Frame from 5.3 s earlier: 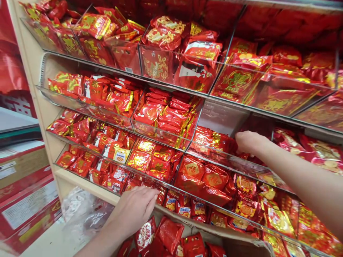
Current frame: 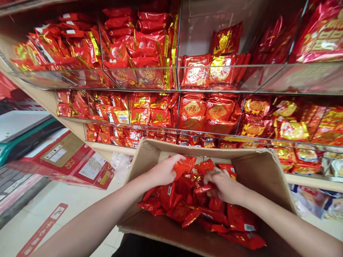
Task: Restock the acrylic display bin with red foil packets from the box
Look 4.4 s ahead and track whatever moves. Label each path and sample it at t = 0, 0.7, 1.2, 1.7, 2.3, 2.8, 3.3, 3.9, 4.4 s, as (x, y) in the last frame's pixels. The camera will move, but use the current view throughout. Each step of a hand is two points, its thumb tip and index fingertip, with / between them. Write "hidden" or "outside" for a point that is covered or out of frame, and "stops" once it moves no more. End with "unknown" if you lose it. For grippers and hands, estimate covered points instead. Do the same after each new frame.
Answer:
red foil packet: (204, 189) (225, 118) (192, 62) (185, 68) (189, 66) (189, 66) (189, 66) hidden hidden
red foil packet: (184, 166) (179, 161) (175, 161) (173, 159) (173, 150) (180, 153) (190, 127) (189, 68) (190, 73)
left hand: (172, 175)/(184, 163) (179, 152)/(185, 153) (167, 152)/(171, 156) (163, 149)/(171, 156) (166, 129)/(170, 132) (188, 128)/(197, 135) (179, 131)/(185, 129) unknown
right hand: (210, 193)/(209, 190) (239, 130)/(238, 119) (196, 59)/(196, 61) (190, 83)/(195, 63) (196, 57)/(204, 54) (186, 135)/(183, 118) (195, 137)/(194, 134) (193, 72)/(192, 68) (192, 58)/(198, 55)

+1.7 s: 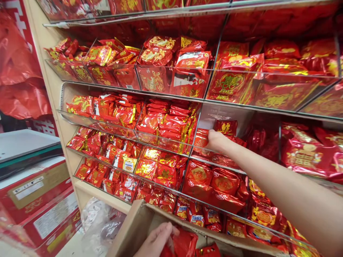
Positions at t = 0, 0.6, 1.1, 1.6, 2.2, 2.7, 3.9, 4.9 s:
red foil packet: (182, 243) (187, 233) (198, 246) (209, 210) (205, 142) (205, 145) stops
red foil packet: hidden hidden hidden hidden hidden hidden outside (226, 141)
left hand: (173, 225)/(178, 237) (180, 198)/(185, 205) (205, 206)/(216, 222) (200, 215)/(203, 208) unknown
right hand: (205, 153)/(209, 137) (212, 139)/(218, 137) (208, 225)/(202, 195) (218, 230)/(214, 219) (208, 146)/(207, 142) (210, 138)/(213, 136) outside (228, 137)/(234, 130)

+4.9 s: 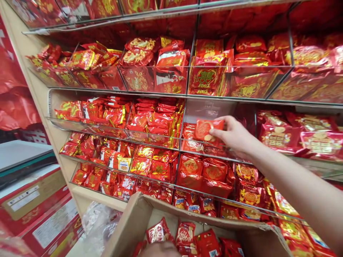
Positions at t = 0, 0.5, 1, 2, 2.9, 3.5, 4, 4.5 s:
red foil packet: (208, 131) (194, 137) stops
red foil packet: hidden hidden hidden (206, 239) (187, 236) (220, 239) (230, 231) (224, 138)
right hand: (210, 128)/(215, 121) (200, 144)/(204, 138) (211, 119)/(216, 123) (212, 241)/(208, 234) unknown

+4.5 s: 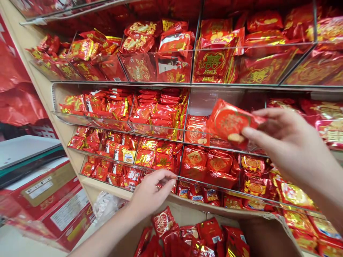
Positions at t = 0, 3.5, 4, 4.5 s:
red foil packet: (232, 124) hidden (201, 110) (201, 110)

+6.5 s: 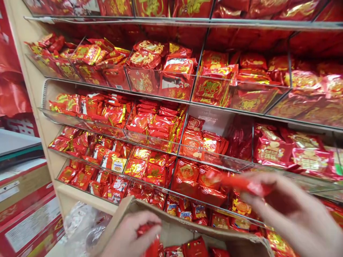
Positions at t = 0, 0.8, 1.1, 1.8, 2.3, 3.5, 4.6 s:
red foil packet: (238, 183) (193, 125) (194, 124) (195, 122) (195, 122) (195, 122) hidden
red foil packet: (150, 240) (136, 210) (136, 211) (135, 212) (186, 181) hidden (195, 125)
left hand: (160, 230)/(164, 231) (143, 202)/(145, 203) unknown
right hand: (239, 197)/(237, 187) (196, 130)/(199, 126) (194, 130)/(199, 123) (197, 123)/(201, 118) (197, 149)/(194, 146) unknown

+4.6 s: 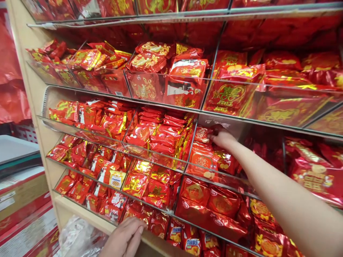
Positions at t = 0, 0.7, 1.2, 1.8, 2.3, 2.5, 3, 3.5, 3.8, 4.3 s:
dark red and gold foil packet: hidden (223, 147) (235, 141) (227, 158) (234, 142) (229, 135) (222, 139) (227, 141) stops
left hand: (143, 228)/(146, 234) (144, 229)/(143, 237) (144, 227)/(143, 237) (144, 228)/(144, 234) (145, 226)/(146, 232) (144, 228)/(145, 234) (143, 228)/(144, 236) (144, 226)/(144, 236) (146, 226)/(147, 231) outside
right hand: (207, 135)/(209, 129) (226, 151)/(224, 145) (239, 135)/(234, 130) (229, 154)/(223, 152) (241, 140)/(235, 136) (234, 131)/(229, 128) (223, 135)/(228, 135) unknown

